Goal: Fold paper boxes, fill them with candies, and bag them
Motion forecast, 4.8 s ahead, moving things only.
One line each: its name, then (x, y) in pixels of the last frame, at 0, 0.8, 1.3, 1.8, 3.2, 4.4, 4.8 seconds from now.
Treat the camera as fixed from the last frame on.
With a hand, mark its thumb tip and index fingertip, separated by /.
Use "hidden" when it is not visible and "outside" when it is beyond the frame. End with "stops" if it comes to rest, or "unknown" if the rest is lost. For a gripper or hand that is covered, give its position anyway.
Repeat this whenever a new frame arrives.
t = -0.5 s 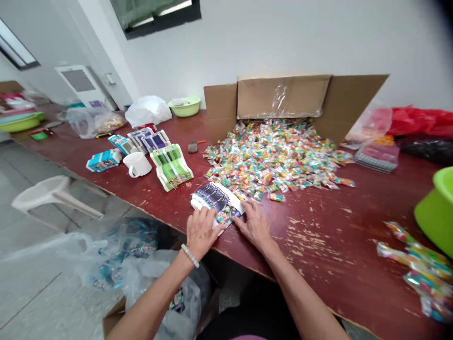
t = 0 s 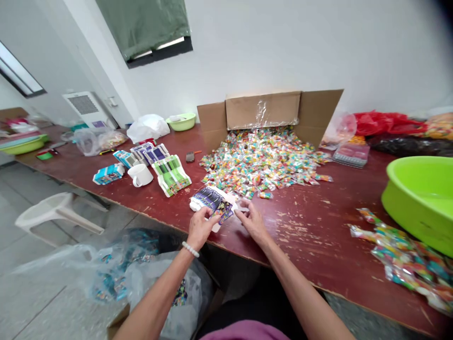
purple printed paper box: (224, 211) (239, 247) (238, 255) (240, 248) (234, 273) (233, 268) (233, 266)
left hand: (220, 216)/(214, 218) (252, 279)/(256, 261) (261, 266)/(253, 255) (241, 246)/(224, 221) (230, 240)/(247, 267) (232, 237)/(244, 272) (230, 233)/(244, 263)
right hand: (235, 210)/(239, 201) (225, 259)/(232, 237) (238, 245)/(231, 245) (244, 236)/(245, 223) (239, 245)/(240, 250) (240, 246)/(236, 244) (240, 245)/(234, 251)

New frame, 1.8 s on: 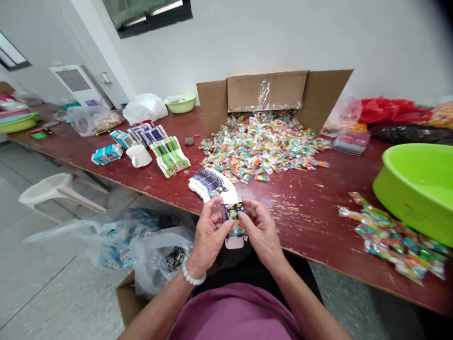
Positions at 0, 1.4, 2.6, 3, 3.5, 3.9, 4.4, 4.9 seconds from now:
purple printed paper box: (234, 220) (228, 241) (228, 237) (228, 235) (235, 242) (216, 283) (230, 232) (240, 232)
small wrapped candy packet: hidden hidden hidden hidden (261, 176) (264, 182) (260, 211) (260, 221)
left hand: (236, 221)/(221, 200) (226, 216)/(240, 240) (228, 214)/(237, 244) (226, 210)/(238, 237) (240, 235)/(241, 232) (215, 297)/(222, 280) (238, 232)/(238, 226) (250, 233)/(247, 225)
right hand: (239, 213)/(240, 202) (234, 221)/(235, 225) (235, 221)/(231, 220) (235, 221)/(230, 226) (252, 191)/(249, 187) (267, 184)/(264, 185) (261, 206)/(260, 207) (260, 218)/(265, 219)

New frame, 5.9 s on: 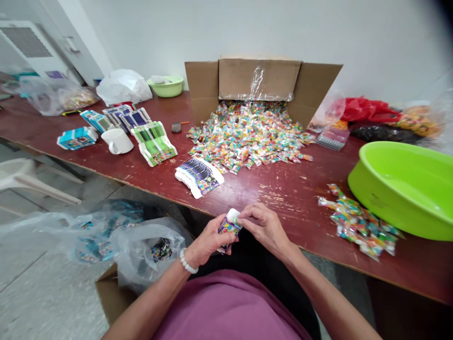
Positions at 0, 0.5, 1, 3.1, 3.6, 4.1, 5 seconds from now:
clear plastic bag of purple boxes: (151, 251) (151, 251) (151, 251) (165, 256) (148, 267) (136, 276) (155, 281)
left hand: (239, 239)/(239, 225) (227, 214)/(235, 225) (226, 208)/(237, 224) (143, 247)/(122, 249) (93, 298)/(93, 300) (73, 335)/(79, 334) outside/(174, 333)
right hand: (239, 219)/(239, 221) (234, 224)/(231, 215) (235, 222)/(232, 225) (210, 228)/(209, 213) (180, 235)/(179, 232) (163, 245)/(170, 250) (198, 240)/(193, 238)

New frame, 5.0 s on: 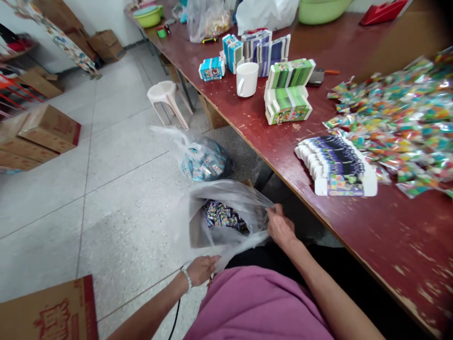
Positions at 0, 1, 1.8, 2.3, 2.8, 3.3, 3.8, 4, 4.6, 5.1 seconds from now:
purple printed paper box: (345, 185) (345, 185) (329, 175) (344, 180) (366, 186) (399, 284) (385, 271) (388, 276) (385, 279) (377, 295)
clear plastic bag of purple boxes: (223, 222) (229, 214) stops
left hand: (218, 266)/(221, 263) (324, 189)/(333, 169) (315, 181)/(318, 174) unknown
right hand: (273, 221)/(266, 214) (367, 243)/(353, 230) outside outside outside outside/(418, 234) (430, 286)/(382, 269) (419, 277)/(399, 251) (423, 286)/(412, 260) (436, 295)/(414, 280)

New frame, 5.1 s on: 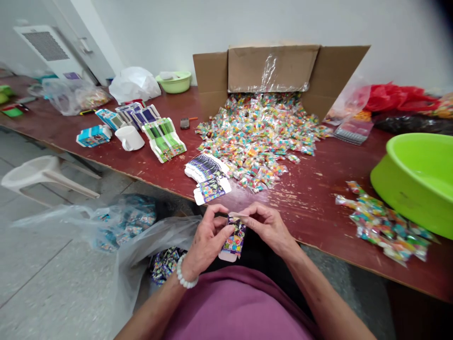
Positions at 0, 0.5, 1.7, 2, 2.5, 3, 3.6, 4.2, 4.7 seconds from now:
purple printed paper box: (233, 237) (230, 239) (239, 251) (215, 268) (237, 235) (236, 239) (235, 241) (196, 240) hidden
small wrapped candy packet: hidden hidden (260, 187) (264, 187) (247, 219) hidden hidden hidden hidden
left hand: (235, 226)/(230, 214) (230, 213)/(243, 218) (239, 237)/(236, 233) (216, 275)/(221, 259) (243, 240)/(245, 228) (240, 219)/(247, 223) (233, 211)/(250, 221) (197, 229)/(202, 224) (205, 190)/(197, 182)
right hand: (241, 218)/(240, 216) (238, 222)/(237, 224) (252, 190)/(257, 185) (267, 187)/(264, 186) (252, 214)/(251, 214) (244, 223)/(242, 217) (241, 222)/(239, 225) (235, 229)/(234, 216) (246, 215)/(246, 213)

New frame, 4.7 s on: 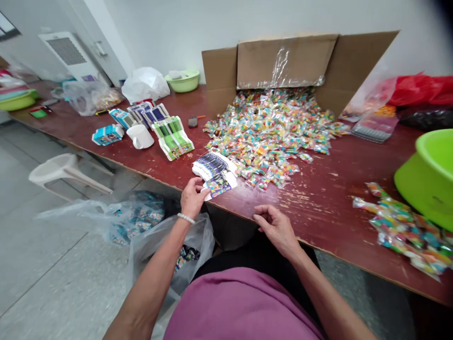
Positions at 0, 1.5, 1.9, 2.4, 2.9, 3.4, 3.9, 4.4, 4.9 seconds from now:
purple printed paper box: (219, 184) (242, 231) (242, 227) (249, 220) (247, 232) (242, 235) (243, 234) (240, 233) (235, 229)
left hand: (212, 188)/(204, 180) (245, 247)/(253, 239) (256, 242)/(252, 240) (251, 223)/(239, 205) (248, 224)/(246, 213) (243, 212)/(250, 218) (242, 210)/(254, 220) (241, 211)/(249, 207) (235, 209)/(245, 205)
right hand: (254, 215)/(254, 212) (246, 213)/(245, 213) (244, 221)/(242, 205) (254, 208)/(253, 203) (255, 211)/(254, 214) (252, 214)/(249, 218) (252, 215)/(250, 216) (247, 218)/(243, 219) (243, 216)/(238, 217)

